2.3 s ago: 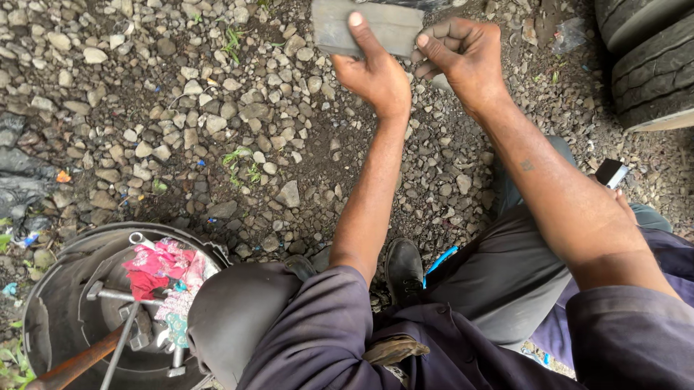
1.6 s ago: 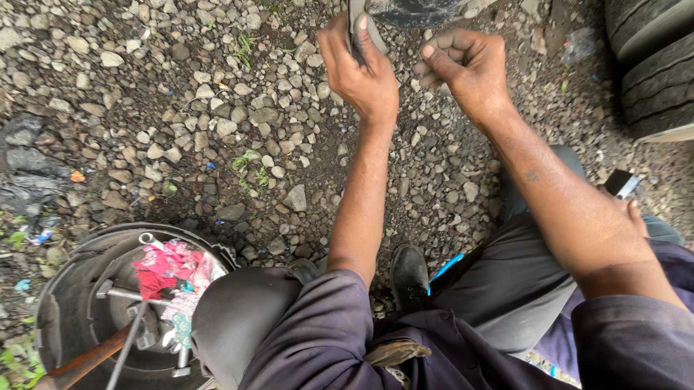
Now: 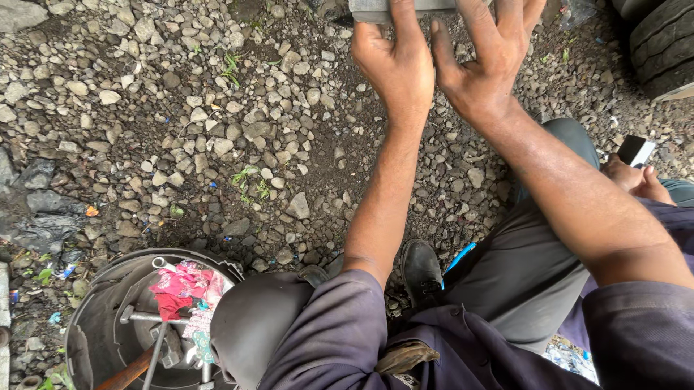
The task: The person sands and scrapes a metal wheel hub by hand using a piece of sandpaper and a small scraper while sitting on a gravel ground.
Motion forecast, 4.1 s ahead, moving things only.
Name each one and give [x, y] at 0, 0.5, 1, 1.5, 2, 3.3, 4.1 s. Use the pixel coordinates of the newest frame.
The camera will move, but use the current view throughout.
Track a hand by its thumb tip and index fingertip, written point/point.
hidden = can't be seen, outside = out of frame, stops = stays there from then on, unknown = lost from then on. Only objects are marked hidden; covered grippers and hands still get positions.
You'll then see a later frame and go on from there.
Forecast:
folded gray sandpaper: [388, 9] outside outside outside outside outside outside
left hand: outside/[411, 9] outside outside outside [530, 24]/outside [470, 36]/outside [491, 27]/outside
right hand: [448, 32]/outside [440, 20]/outside unknown

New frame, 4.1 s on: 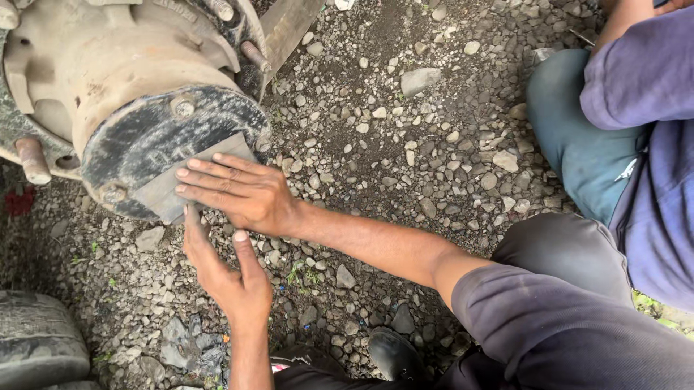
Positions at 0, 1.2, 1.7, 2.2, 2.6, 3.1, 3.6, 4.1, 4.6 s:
folded gray sandpaper: [193, 178] [227, 145] [218, 148] [215, 176] [198, 208] [253, 145] [237, 154] [239, 158] [252, 183]
left hand: [240, 231]/[192, 209] [286, 237]/[272, 226] [324, 266]/[305, 237] [325, 268]/[305, 254] [325, 266]/[306, 253] [324, 270]/[307, 242] stops
right hand: [216, 189]/[187, 189] [239, 155]/[213, 154] [238, 156]/[209, 153] [224, 184]/[197, 187] [224, 202]/[205, 199] [248, 140]/[229, 138] [239, 151]/[222, 143] [244, 160]/[230, 148] [244, 149]/[239, 151]

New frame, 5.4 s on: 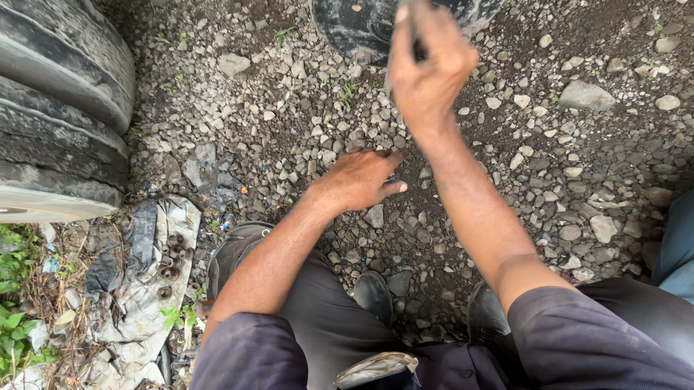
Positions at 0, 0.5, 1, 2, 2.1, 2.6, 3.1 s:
folded gray sandpaper: [410, 30] [411, 23] [401, 21] [376, 46] [371, 45] [375, 49] [399, 41]
right hand: [410, 4]/outside [406, 7]/outside outside [380, 8]/outside [376, 11]/outside [386, 5]/[378, 11] [403, 2]/outside

